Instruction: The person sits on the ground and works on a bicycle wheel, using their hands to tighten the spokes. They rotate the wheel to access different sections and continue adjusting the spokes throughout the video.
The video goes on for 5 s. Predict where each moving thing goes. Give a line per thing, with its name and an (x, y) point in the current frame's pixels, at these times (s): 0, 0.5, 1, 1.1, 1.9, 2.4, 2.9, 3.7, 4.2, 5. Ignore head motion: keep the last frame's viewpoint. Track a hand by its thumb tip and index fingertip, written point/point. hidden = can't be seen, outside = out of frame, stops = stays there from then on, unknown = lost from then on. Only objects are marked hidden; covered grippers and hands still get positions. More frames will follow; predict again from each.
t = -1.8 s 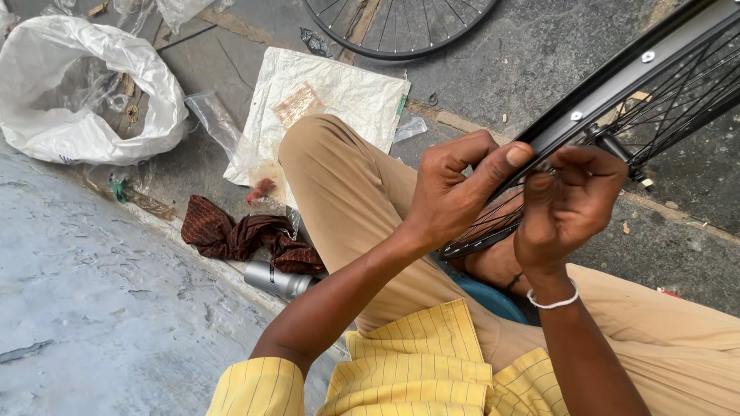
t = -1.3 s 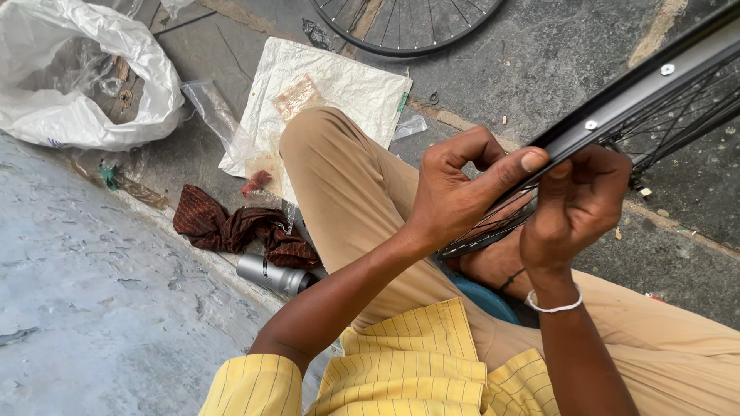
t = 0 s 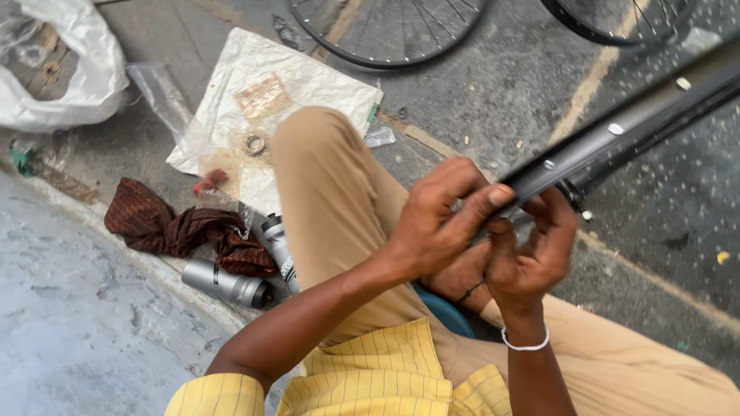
black spoked bicycle wheel: (584, 173) (552, 188) (556, 160) (551, 161) (507, 159) (560, 160) (604, 219) (669, 206) (678, 199) (691, 203)
small round metal spoke key: (523, 215) hidden hidden hidden hidden hidden hidden (562, 221) (563, 214) (554, 209)
large white plastic sack with blue print: (55, 64) (55, 64) (55, 64) (55, 64) outside (254, 33) (446, 136) stops
left hand: (504, 197)/(483, 204) (382, 159)/(397, 155) (194, 109)/(144, 96) (173, 103)/(105, 85) (288, 125)/(283, 111) (44, 36)/outside (607, 223)/(559, 231) (556, 205)/(549, 196) (546, 197)/(522, 210) (595, 168)/(552, 181)
right hand: (497, 220)/(545, 190) (534, 205)/(525, 201) (448, 205)/(451, 214) (438, 204)/(442, 213) (346, 187)/(357, 188) (402, 169)/(416, 165) (551, 224)/(574, 226) (549, 238)/(566, 206) (586, 203)/(590, 191) (555, 219)/(553, 198)

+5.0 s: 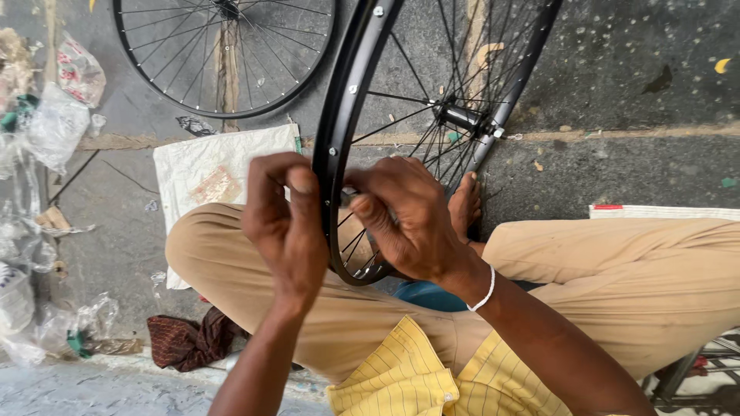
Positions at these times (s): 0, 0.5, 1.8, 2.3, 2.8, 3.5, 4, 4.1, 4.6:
black spoked bicycle wheel: (453, 116) (444, 126) (448, 110) (452, 113) (455, 106) (453, 111) (461, 110) (453, 107) (429, 116)
small round metal spoke key: (349, 194) (348, 176) (326, 185) (335, 186) (366, 160) (337, 194) (341, 189) (335, 190) (381, 165)
left hand: (303, 165)/(316, 178) (303, 195)/(309, 218) (284, 193)/(311, 185) (280, 177)/(302, 180) (293, 181)/(322, 196) (296, 197)/(321, 195) (306, 194)/(321, 192) (301, 198)/(325, 198) (331, 170)/(341, 181)
right hand: (351, 204)/(347, 183) (339, 203)/(357, 162) (328, 205)/(336, 152) (326, 202)/(323, 175) (354, 181)/(376, 149) (335, 207)/(348, 168) (340, 197)/(343, 181) (339, 218)/(346, 170) (367, 166)/(373, 148)

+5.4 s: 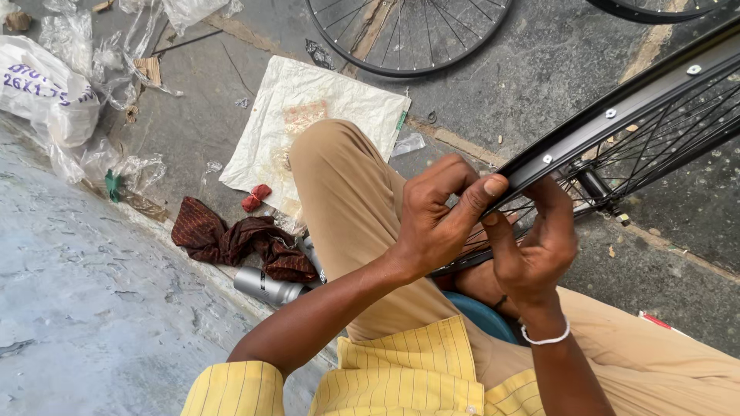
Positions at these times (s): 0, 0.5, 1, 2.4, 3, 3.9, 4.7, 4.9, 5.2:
black spoked bicycle wheel: (592, 179) (603, 182) (616, 192) (629, 192) (612, 191) (607, 184) (600, 185) (606, 189) (586, 186)
small round metal spoke key: (499, 210) (496, 200) (493, 190) (544, 212) (485, 234) (487, 226) (490, 221) (495, 225) (511, 206)
left hand: (504, 180)/(485, 190) (491, 179)/(472, 195) (477, 174)/(467, 188) (474, 166)/(458, 199) (466, 214)/(468, 210) (465, 211)/(462, 220) (467, 208)/(463, 218) (474, 210)/(466, 224) (486, 163)/(457, 197)
right hand: (493, 212)/(527, 180) (501, 194)/(510, 184) (497, 195)/(498, 175) (514, 217)/(551, 207) (472, 246)/(498, 213) (493, 220)/(505, 209) (485, 229)/(498, 206) (497, 225)/(502, 209) (503, 223)/(510, 207)

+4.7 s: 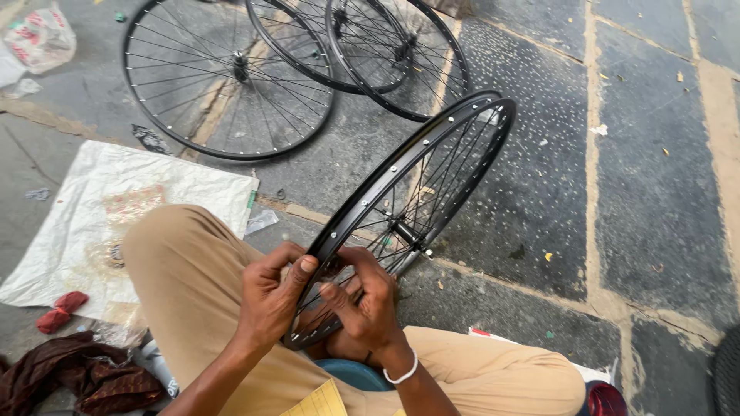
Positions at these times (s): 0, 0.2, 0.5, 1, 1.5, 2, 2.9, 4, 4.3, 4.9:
black spoked bicycle wheel: (402, 226) (406, 229) (394, 229) (399, 233) (405, 231) (404, 231) (403, 233) (396, 223) (407, 213) (421, 224)
small round metal spoke key: (332, 268) (337, 271) (347, 253) (338, 273) (343, 263) (341, 268) (336, 269) (370, 248) (334, 256) (333, 250)
left hand: (311, 260)/(310, 270) (317, 261)/(312, 276) (320, 220)/(301, 252) (311, 271)/(313, 261) (314, 270)/(310, 265) (316, 268)/(311, 268) (314, 268)/(317, 267) (322, 213)/(308, 233) (315, 243)/(309, 246) (309, 242)/(310, 257)
right hand: (329, 276)/(336, 254) (338, 271)/(340, 256) (343, 268)/(346, 253) (324, 278)/(329, 254) (340, 257)/(342, 247) (336, 269)/(331, 255) (326, 275)/(329, 258) (352, 256)/(369, 236) (332, 261)/(346, 238) (329, 252)/(343, 234)

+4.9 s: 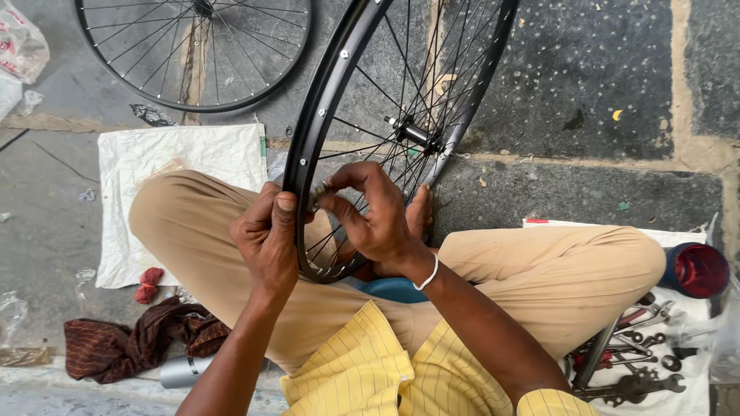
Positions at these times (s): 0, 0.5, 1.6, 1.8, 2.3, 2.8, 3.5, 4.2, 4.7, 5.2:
left hand: (288, 195)/(303, 207) (282, 199)/(297, 199) (283, 191)/(286, 215) (282, 189)/(283, 187) (279, 193)/(279, 192) (279, 193)/(286, 197) (256, 172)/(278, 182) (285, 199)/(287, 187) (286, 193)/(301, 209) (281, 191)/(301, 203)
right hand: (316, 198)/(328, 174) (312, 215)/(316, 180) (316, 206)/(329, 175) (307, 214)/(312, 182) (305, 185)/(310, 178) (312, 194)/(315, 174) (308, 209)/(306, 186) (315, 220)/(327, 200) (323, 203)/(323, 176) (315, 219)/(333, 181)

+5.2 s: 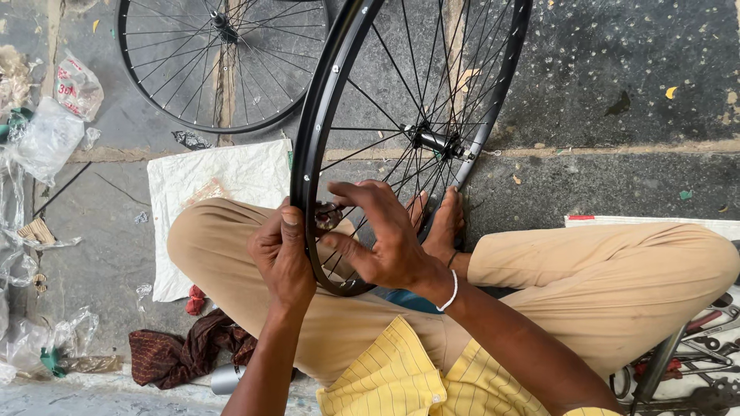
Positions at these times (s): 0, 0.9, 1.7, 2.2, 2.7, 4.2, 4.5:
small round metal spoke key: (327, 215) (330, 211) (332, 177) (321, 203) (321, 202) (319, 187) (358, 171)
left hand: (290, 209)/(315, 217) (292, 216)/(307, 217) (283, 203)/(308, 224) (290, 213)/(286, 186) (289, 209)/(307, 220) (258, 167)/(286, 192) (285, 197)/(307, 216)
right hand: (323, 236)/(340, 195) (325, 216)/(333, 197) (329, 204)/(341, 174) (319, 218)/(319, 192) (320, 206)/(327, 181) (321, 210)/(327, 192) (343, 197)/(362, 170)

